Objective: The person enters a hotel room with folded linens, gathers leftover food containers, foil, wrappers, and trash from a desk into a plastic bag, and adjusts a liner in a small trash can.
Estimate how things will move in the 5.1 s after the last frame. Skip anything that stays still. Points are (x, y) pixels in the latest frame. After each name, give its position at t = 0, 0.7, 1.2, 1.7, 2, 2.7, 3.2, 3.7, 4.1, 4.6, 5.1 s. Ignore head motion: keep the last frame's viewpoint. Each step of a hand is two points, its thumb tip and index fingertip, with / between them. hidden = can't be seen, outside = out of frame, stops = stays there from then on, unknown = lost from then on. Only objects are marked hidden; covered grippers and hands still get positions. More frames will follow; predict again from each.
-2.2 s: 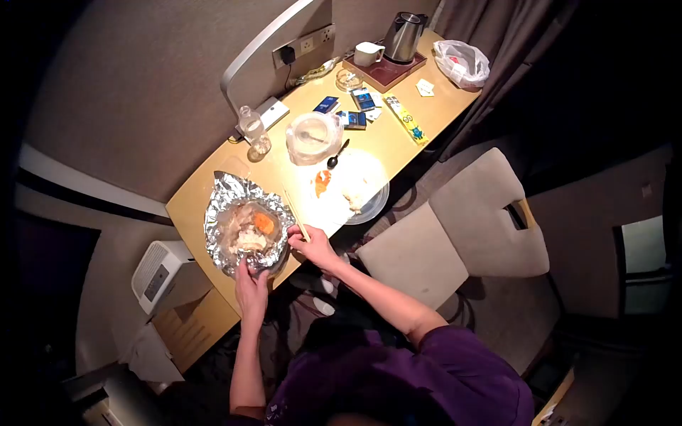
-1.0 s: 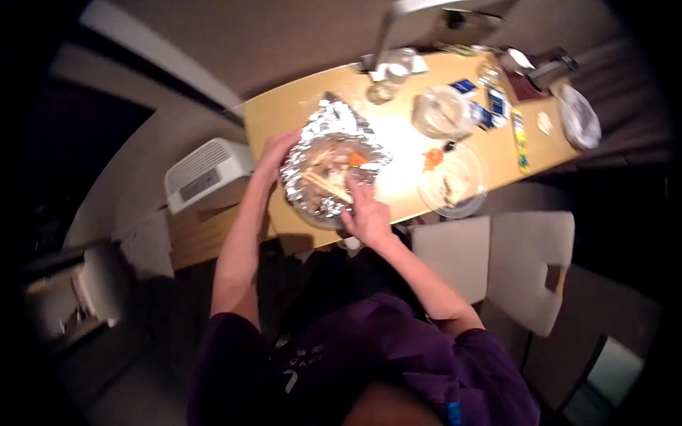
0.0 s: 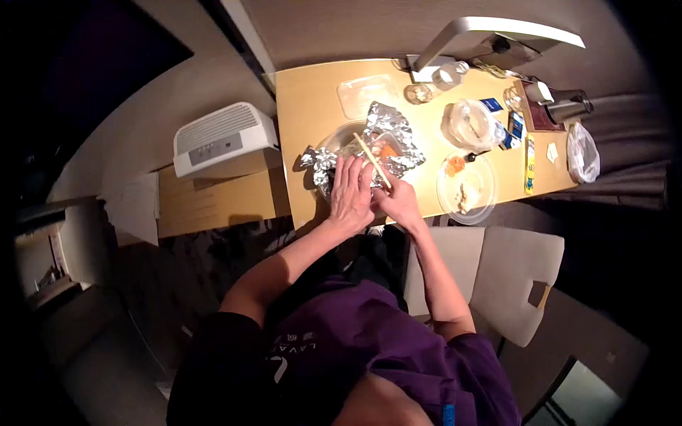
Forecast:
large round clear plastic bowl: (360, 165) (365, 170) (370, 173) (367, 179) (364, 180) (361, 172) stops
pair of wooden chopsticks: (372, 160) (399, 123) (404, 152) (428, 163) (429, 166) (498, 219) (486, 194) (485, 186) (468, 191) (481, 158) (477, 157)
rectangular clear food container with leftovers: (376, 158) (376, 158) (380, 163) (379, 165) (384, 152) (389, 138) (451, 195) (444, 203) (448, 203) (441, 207) (447, 203)
left hand: (369, 195)/(369, 162) (379, 190)/(362, 147) (376, 149)/(379, 145) (384, 142)/(381, 138) (386, 119)/(378, 116) (383, 99)/(376, 107) (453, 161)/(446, 160) (440, 174)/(433, 171) (448, 175)/(442, 171) (430, 179)/(424, 177) (432, 176)/(425, 174)
right hand: (376, 191)/(380, 169) (399, 139)/(397, 137) (417, 170)/(416, 163) (418, 172)/(424, 171) (422, 173)/(422, 173) (485, 217)/(483, 219) (477, 204)/(484, 205) (475, 198)/(481, 200) (466, 199)/(476, 188) (491, 168)/(489, 155) (487, 165)/(487, 159)

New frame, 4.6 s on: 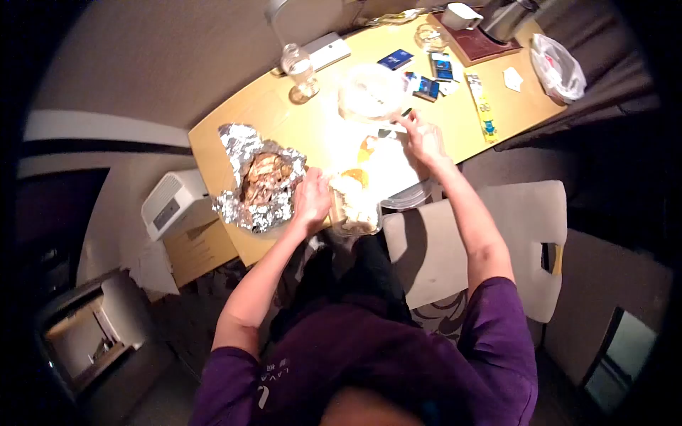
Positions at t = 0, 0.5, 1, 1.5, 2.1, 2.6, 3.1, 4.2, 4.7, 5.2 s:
crumpled aluminum foil with leftovers: (263, 181) (263, 181) (263, 181) (263, 181) (263, 181) (263, 181) (265, 179) (243, 197) (249, 203) (265, 196)
pair of wooden chopsticks: (392, 127) (391, 127) (405, 135) (455, 159) (455, 190) (497, 173) (433, 157) (350, 151) (351, 149) (348, 127)
rectangular clear food container with leftovers: (355, 201) (357, 196) (363, 184) (367, 186) (354, 214) (379, 173) stops
black plastic spoon: (396, 121) (391, 129) (383, 151) (373, 167) (361, 195) (381, 156) stops
round clear lid with orange stain: (396, 168) (396, 168) (396, 168) (404, 170) (414, 168) (447, 144) (379, 125) (310, 136) (315, 133) (313, 118)
left hand: (324, 178)/(321, 178) (323, 176)/(319, 175) (326, 167)/(322, 168) (335, 166)/(329, 168) (320, 193)/(318, 196) (347, 164)/(342, 164) (230, 132)/(208, 123) (275, 191)/(266, 167) (221, 218)/(209, 199) (254, 206)/(246, 195)
right hand: (411, 132)/(401, 118) (408, 130)/(404, 123) (386, 163)/(388, 160) (439, 169)/(443, 170) (439, 191)/(433, 190) (475, 174)/(470, 173) (409, 157)/(405, 156) (324, 167)/(325, 163) (325, 166)/(326, 162) (326, 151)/(324, 148)

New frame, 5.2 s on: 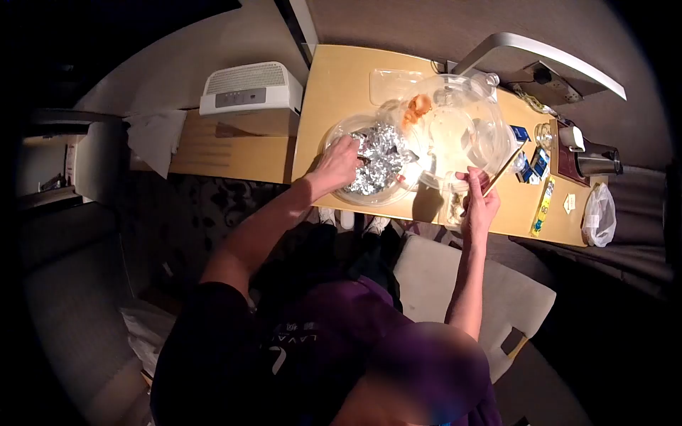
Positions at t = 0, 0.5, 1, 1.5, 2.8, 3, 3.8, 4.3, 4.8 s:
large round clear plastic bowl: (369, 162) (369, 162) (368, 162) (374, 167) (359, 162) (362, 158) (377, 152) (363, 158) (376, 139)
crumpled aluminum foil with leftovers: (375, 159) (373, 158) (373, 158) (374, 164) (366, 161) (370, 158) (385, 152) (380, 158) (398, 141)
pair of wooden chopsticks: (501, 173) (392, 220) (370, 211) (391, 137) (402, 139) (405, 139) (433, 150) (479, 184) (591, 227)
round clear lid with orange stain: (456, 132) (381, 163) (372, 156) (374, 158) (374, 158) (379, 156) (392, 149) (381, 156) (398, 138)
left hand: (358, 160)/(356, 145) (319, 133)/(327, 129) (336, 150)/(331, 129) (357, 141)/(343, 117) (348, 167)/(330, 158) (352, 163)/(334, 150) (364, 155)/(349, 126) (354, 163)/(352, 149) (381, 168)/(376, 144)
right hand: (473, 173)/(470, 169) (427, 202)/(419, 183) (409, 209)/(397, 187) (410, 148)/(418, 128) (413, 155)/(424, 137) (415, 155)/(427, 140) (427, 165)/(443, 147) (482, 192)/(498, 173) (582, 226)/(585, 232)

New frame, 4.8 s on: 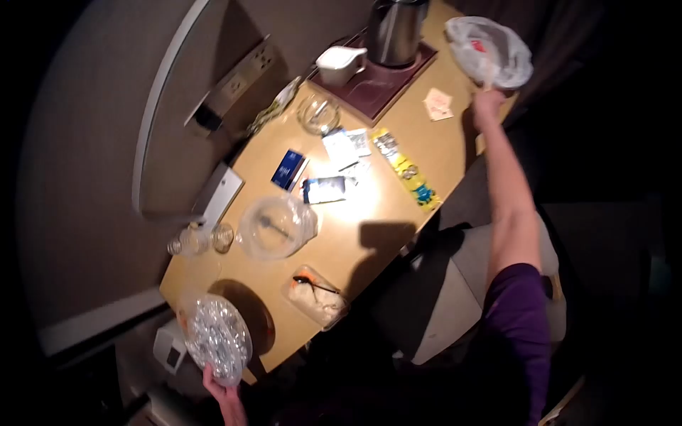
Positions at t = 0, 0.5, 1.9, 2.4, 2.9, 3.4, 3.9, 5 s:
large round clear plastic bowl: (217, 339) (225, 338) (193, 400) (237, 399) (231, 376) (231, 361) (235, 354) (244, 349)
crumpled aluminum foil with leftovers: (217, 337) (224, 338) (192, 397) (238, 396) (230, 373) (231, 359) (234, 351) (248, 352)
pair of wooden chopsticks: (489, 77) (491, 72) (291, 424) (291, 408) (292, 417) (319, 357) hidden (223, 306)
round clear lid with orange stain: (214, 337) (221, 337) (189, 397) (236, 398) (230, 373) (228, 357) (231, 348) (242, 344)
white plastic bag with red print: (489, 51) (492, 56) (247, 373) (249, 352) (244, 353) (256, 327) (255, 332) (254, 338)
left hand: (220, 372)/(209, 359) (209, 365)/(212, 352) (187, 418)/(186, 404) (217, 404)/(220, 389) (221, 387)/(224, 373) (226, 374)/(230, 361) (241, 364)/(245, 351) (192, 369)/(190, 360)
right hand: (480, 92)/(491, 90) (491, 96)/(493, 90) (292, 413)/(282, 409) (297, 395)/(286, 391) (289, 401)/(276, 397) (310, 371)/(301, 358) (268, 365)/(262, 360) (237, 321)/(237, 312)

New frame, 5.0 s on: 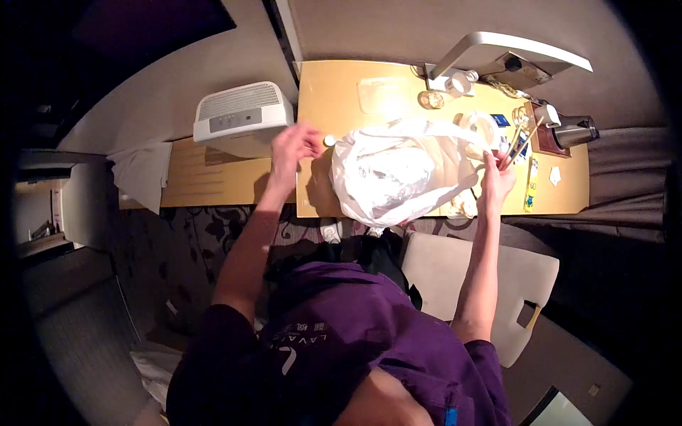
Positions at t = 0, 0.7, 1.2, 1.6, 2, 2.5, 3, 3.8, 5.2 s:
pair of wooden chopsticks: (519, 144) (373, 165) (394, 160) stops
white plastic bag with red print: (396, 176) (378, 173) stops
small white bottle cap: (329, 141) hidden hidden (399, 92) (423, 118) (428, 112) stops
left hand: (314, 138)/(315, 130) (344, 101)/(345, 103) (358, 93)/(351, 97) (402, 96)/(398, 95) (419, 123)/(427, 117) (468, 93)/(468, 92) (477, 121)/(466, 115) (490, 141)/(491, 123) (486, 145)/(485, 129)
right hand: (485, 154)/(489, 151) (397, 171)/(396, 168) (438, 179)/(436, 162) (501, 185)/(504, 181) (500, 202)/(500, 199) (488, 193)/(503, 186) (504, 148)/(504, 151) (509, 139)/(509, 135) (506, 157)/(510, 156)

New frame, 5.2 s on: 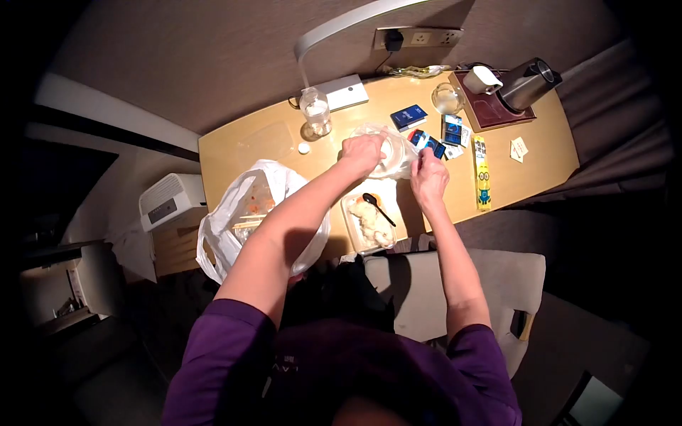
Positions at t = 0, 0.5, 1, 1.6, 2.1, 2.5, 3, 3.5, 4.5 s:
translucent bag holding a small round tub: (386, 152) (384, 151) (379, 176) (372, 170) (368, 161) (342, 194) (238, 279) (265, 237) (260, 236)
left hand: (386, 155)/(383, 136) (378, 139)/(377, 125) (380, 160)/(400, 155) (384, 136)/(390, 138) (344, 147)/(349, 148) (278, 178)/(294, 159) (207, 278)/(219, 263) (217, 228)/(225, 214) (287, 270)/(292, 260)
right hand: (416, 161)/(422, 157) (406, 164)/(408, 149) (391, 155)/(383, 147) (379, 228)/(416, 215) (398, 138)/(395, 143) (310, 192)/(295, 179) (200, 271)/(211, 283) (236, 204)/(239, 205) (380, 243)/(385, 239)

